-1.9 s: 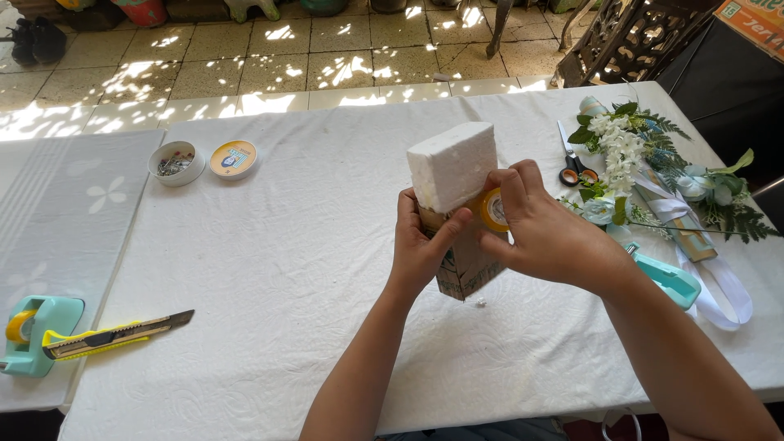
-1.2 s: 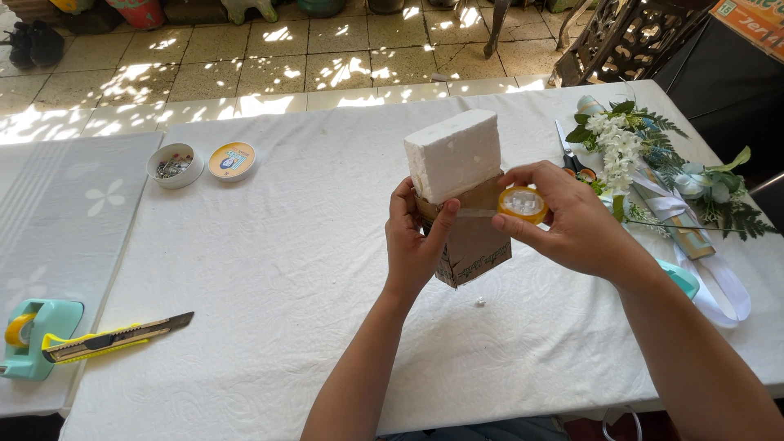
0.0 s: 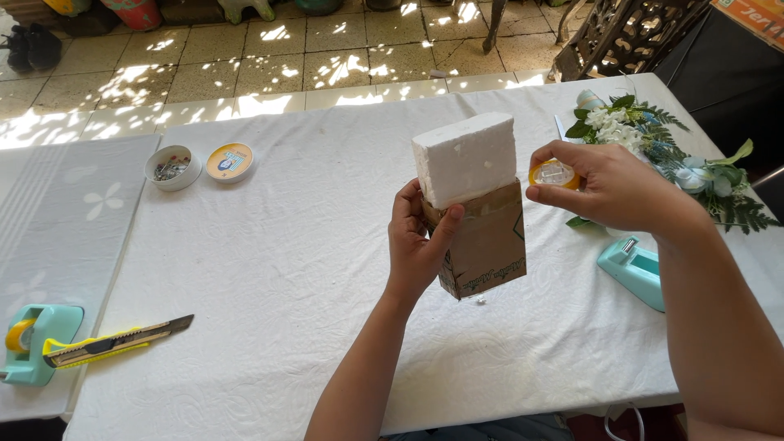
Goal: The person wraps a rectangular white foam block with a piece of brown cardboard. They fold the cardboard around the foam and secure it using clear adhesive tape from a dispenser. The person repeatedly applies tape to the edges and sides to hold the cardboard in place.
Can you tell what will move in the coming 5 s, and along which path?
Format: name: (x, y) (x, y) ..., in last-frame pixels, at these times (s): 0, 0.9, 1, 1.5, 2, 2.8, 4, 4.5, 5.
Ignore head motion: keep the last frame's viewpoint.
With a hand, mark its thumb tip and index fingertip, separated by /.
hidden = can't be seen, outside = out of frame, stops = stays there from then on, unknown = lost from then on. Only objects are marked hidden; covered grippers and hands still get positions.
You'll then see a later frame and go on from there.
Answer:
white foam block in brown cardboard sleeve: (473, 206) (451, 195) (450, 198) (444, 205) (453, 213) (605, 206) (584, 215) (584, 216) (552, 201)
yellow roll of clear tape: (554, 178) (513, 206) (506, 213) (505, 219) (515, 200) (673, 228) hidden hidden (695, 254)
left hand: (457, 211)/(430, 179) (486, 222)/(415, 169) (492, 226)/(420, 171) (460, 219)/(414, 171) (458, 227)/(424, 173) (660, 219)/(574, 158) (629, 230)/(572, 173) (623, 232)/(574, 176) (601, 210)/(540, 155)
right hand: (530, 192)/(531, 174) (477, 214)/(499, 182) (470, 222)/(495, 189) (486, 248)/(487, 201) (497, 225)/(505, 195) (678, 235)/(671, 213) (649, 256)/(644, 247) (649, 254)/(647, 256) (691, 248)/(680, 238)

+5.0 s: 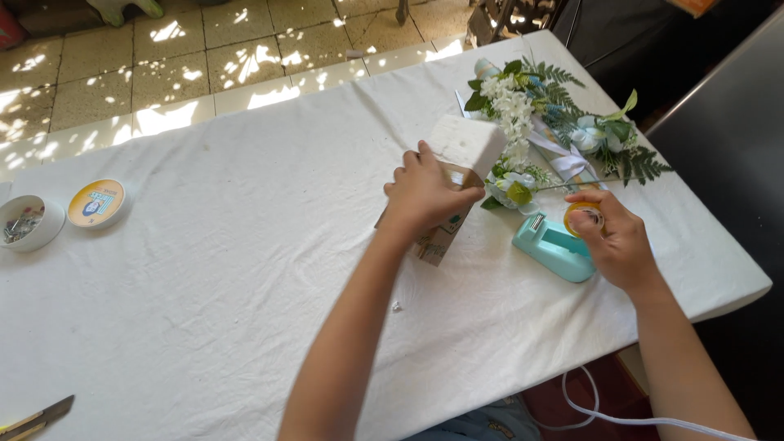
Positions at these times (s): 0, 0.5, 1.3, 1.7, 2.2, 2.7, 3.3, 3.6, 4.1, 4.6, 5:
white foam block in brown cardboard sleeve: (451, 184) (343, 216) (322, 233) stops
yellow roll of clear tape: (583, 219) (590, 225) (585, 220) (585, 227) (577, 233) (574, 237) (577, 234) (571, 236) (570, 235) (584, 235) (573, 236)
left hand: (485, 193)/(422, 141) (318, 195)/(349, 202) (565, 213)/(562, 220) (565, 207)/(555, 225) (555, 215)/(536, 231) (557, 221)/(547, 236) (564, 219)/(554, 235) (562, 223)/(554, 234) (558, 221)/(549, 231) (563, 219)/(554, 231) (549, 225)/(543, 232)
right hand: (578, 215)/(569, 204) (606, 232)/(595, 191) (595, 239)/(592, 211) (597, 244)/(599, 221) (586, 246)/(595, 238) (589, 237)/(579, 226) (588, 236)/(581, 219) (585, 245)/(576, 226) (580, 242)/(574, 231) (600, 238)/(585, 222) (583, 241)/(567, 228)

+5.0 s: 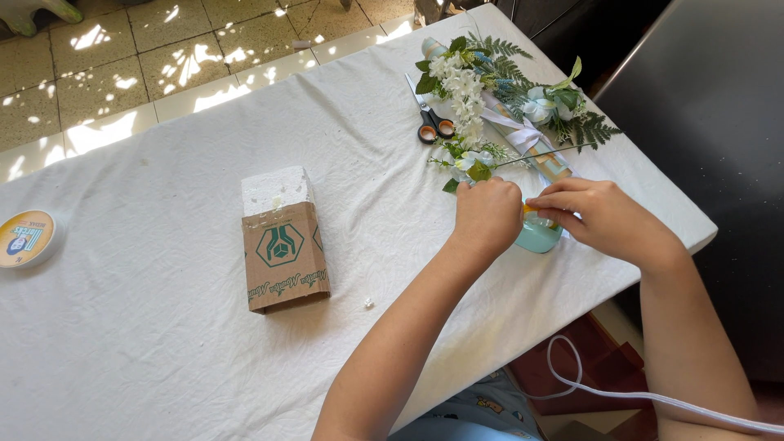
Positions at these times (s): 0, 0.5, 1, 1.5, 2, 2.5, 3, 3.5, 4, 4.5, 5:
yellow roll of clear tape: (535, 213) (534, 213) (533, 213) (531, 211) (529, 213) (532, 214) (436, 227) (418, 225) (415, 218) stops
mint green tape dispenser: (537, 235) (537, 235) (537, 235) (537, 235) (537, 235) (521, 223) (414, 249) (377, 255) (373, 257) stops
left hand: (512, 204)/(507, 212) (502, 208)/(509, 215) (493, 208)/(501, 212) (495, 195)/(485, 196) (500, 202)/(486, 197) (501, 197)/(499, 174) (429, 262)/(408, 239) (428, 288)/(375, 206) (432, 276)/(389, 203) stops
right hand: (545, 217)/(528, 206) (539, 212)/(529, 213) (541, 221)/(528, 208) (540, 220)/(526, 208) (542, 220)/(523, 210) (542, 250)/(532, 192) (460, 227)/(408, 209) (411, 216)/(414, 189) (420, 215)/(425, 198) (411, 222)/(416, 208) (411, 225)/(415, 209)

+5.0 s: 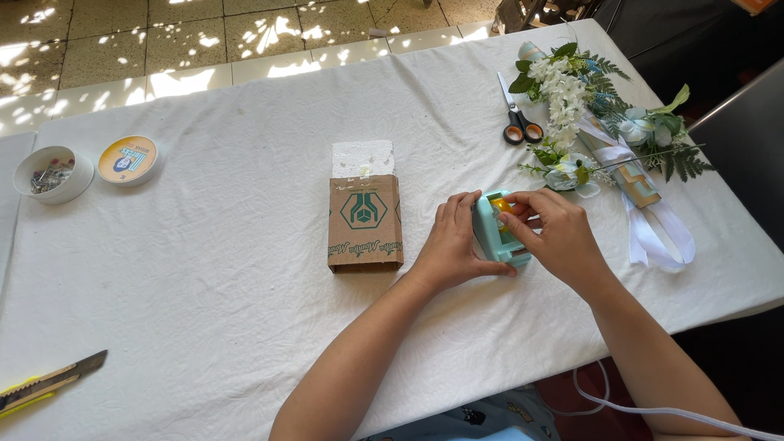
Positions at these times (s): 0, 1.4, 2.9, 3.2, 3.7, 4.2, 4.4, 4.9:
white foam block in brown cardboard sleeve: (364, 207) (364, 207) (364, 207) (367, 204) (365, 204) (367, 181) (385, 184) (363, 210)
yellow roll of clear tape: (502, 211) (511, 222) (508, 190) stops
mint green tape dispenser: (497, 232) (520, 227) (498, 213) (493, 214) (492, 218) (468, 241) stops
left hand: (515, 267)/(480, 191) (513, 272)/(494, 188) (434, 280)/(423, 225) (372, 224)/(352, 196) (345, 220)/(316, 205) (352, 236)/(320, 195) (382, 252)/(345, 189) (323, 205)/(338, 187)
right hand: (501, 216)/(507, 201) (519, 241)/(513, 207) (521, 235)/(529, 190) (519, 230)/(509, 189) (518, 237)/(523, 187) (384, 226)/(401, 170) (407, 209)/(405, 172) (468, 207)/(465, 176)

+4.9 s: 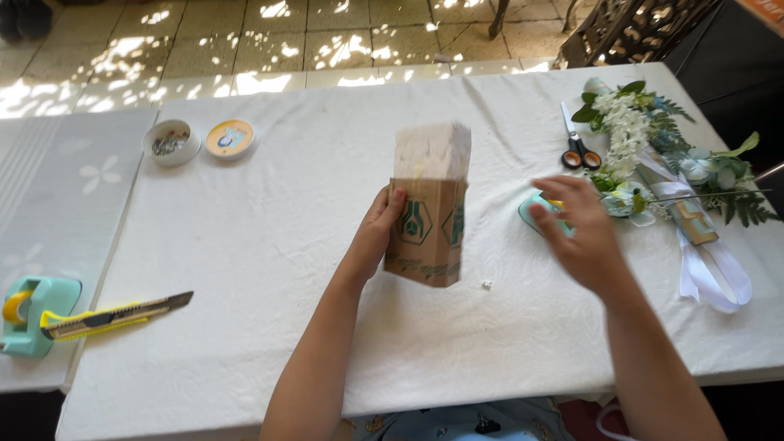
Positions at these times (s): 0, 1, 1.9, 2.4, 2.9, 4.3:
white foam block in brown cardboard sleeve: (428, 206) (411, 216) (411, 216) (409, 208) (431, 198) (450, 194)
mint green tape dispenser: (539, 214) (587, 215) (579, 222) (538, 234) stops
left hand: (403, 191)/(413, 180) (572, 232)/(576, 190) (569, 239)/(565, 170) (442, 224)/(381, 171) (440, 229)/(394, 176) (441, 225)/(431, 194)
right hand: (533, 209)/(532, 183) (593, 217)/(595, 226) (597, 237)/(595, 247) (595, 275)/(574, 257) (507, 198)/(502, 184) (479, 201)/(502, 183)

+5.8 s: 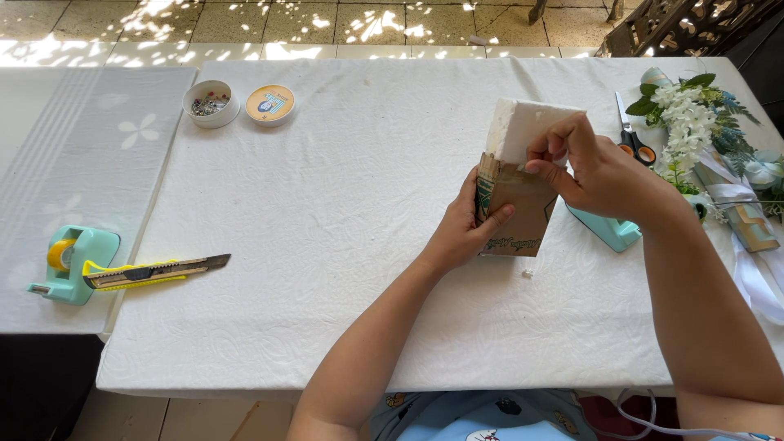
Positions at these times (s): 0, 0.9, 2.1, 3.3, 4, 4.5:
white foam block in brown cardboard sleeve: (518, 181) (524, 210) (506, 261) (505, 202) (515, 206) (516, 213)
left hand: (510, 206)/(495, 162) (512, 214)/(509, 163) (496, 252)/(511, 208) (491, 207)/(491, 158) (519, 228)/(498, 161) (523, 238)/(507, 165)
right hand: (536, 164)/(561, 149) (539, 181)/(531, 162) (523, 227)/(533, 187) (663, 233)/(644, 232) (643, 236)/(641, 225) (555, 208)/(529, 195)

